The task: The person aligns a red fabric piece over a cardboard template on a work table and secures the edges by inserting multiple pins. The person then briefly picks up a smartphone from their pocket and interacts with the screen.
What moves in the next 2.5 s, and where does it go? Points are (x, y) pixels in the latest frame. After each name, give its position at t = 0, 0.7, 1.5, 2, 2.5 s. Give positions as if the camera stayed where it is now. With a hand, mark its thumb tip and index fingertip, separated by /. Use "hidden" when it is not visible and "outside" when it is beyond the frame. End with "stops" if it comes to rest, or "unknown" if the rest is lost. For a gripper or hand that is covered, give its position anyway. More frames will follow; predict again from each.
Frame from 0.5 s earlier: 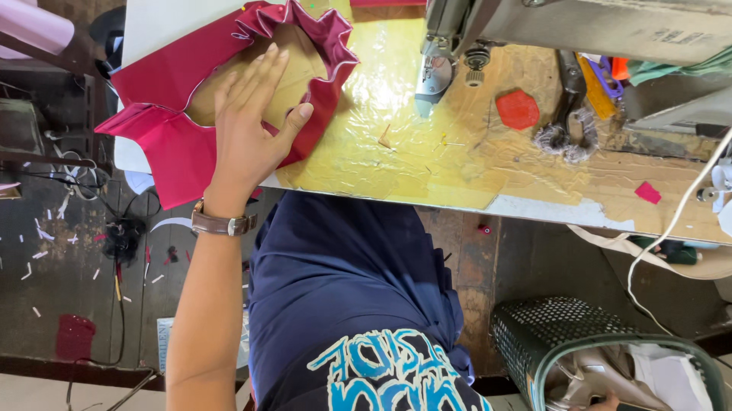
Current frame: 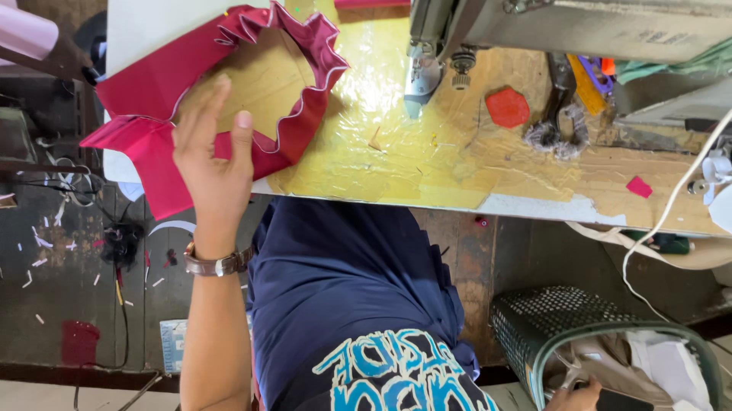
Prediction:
smartphone in a clear case: (621, 402) (566, 303) (424, 217) (415, 214) (422, 220)
left hand: (245, 118)/(232, 89) (447, 273)/(469, 248) (387, 217)/(406, 194) (400, 231)/(402, 203) (387, 223)/(406, 203)
right hand: (568, 376)/(592, 375) (497, 306)/(588, 310) (445, 239)/(458, 215) (423, 252)/(452, 206) (445, 248)/(461, 214)

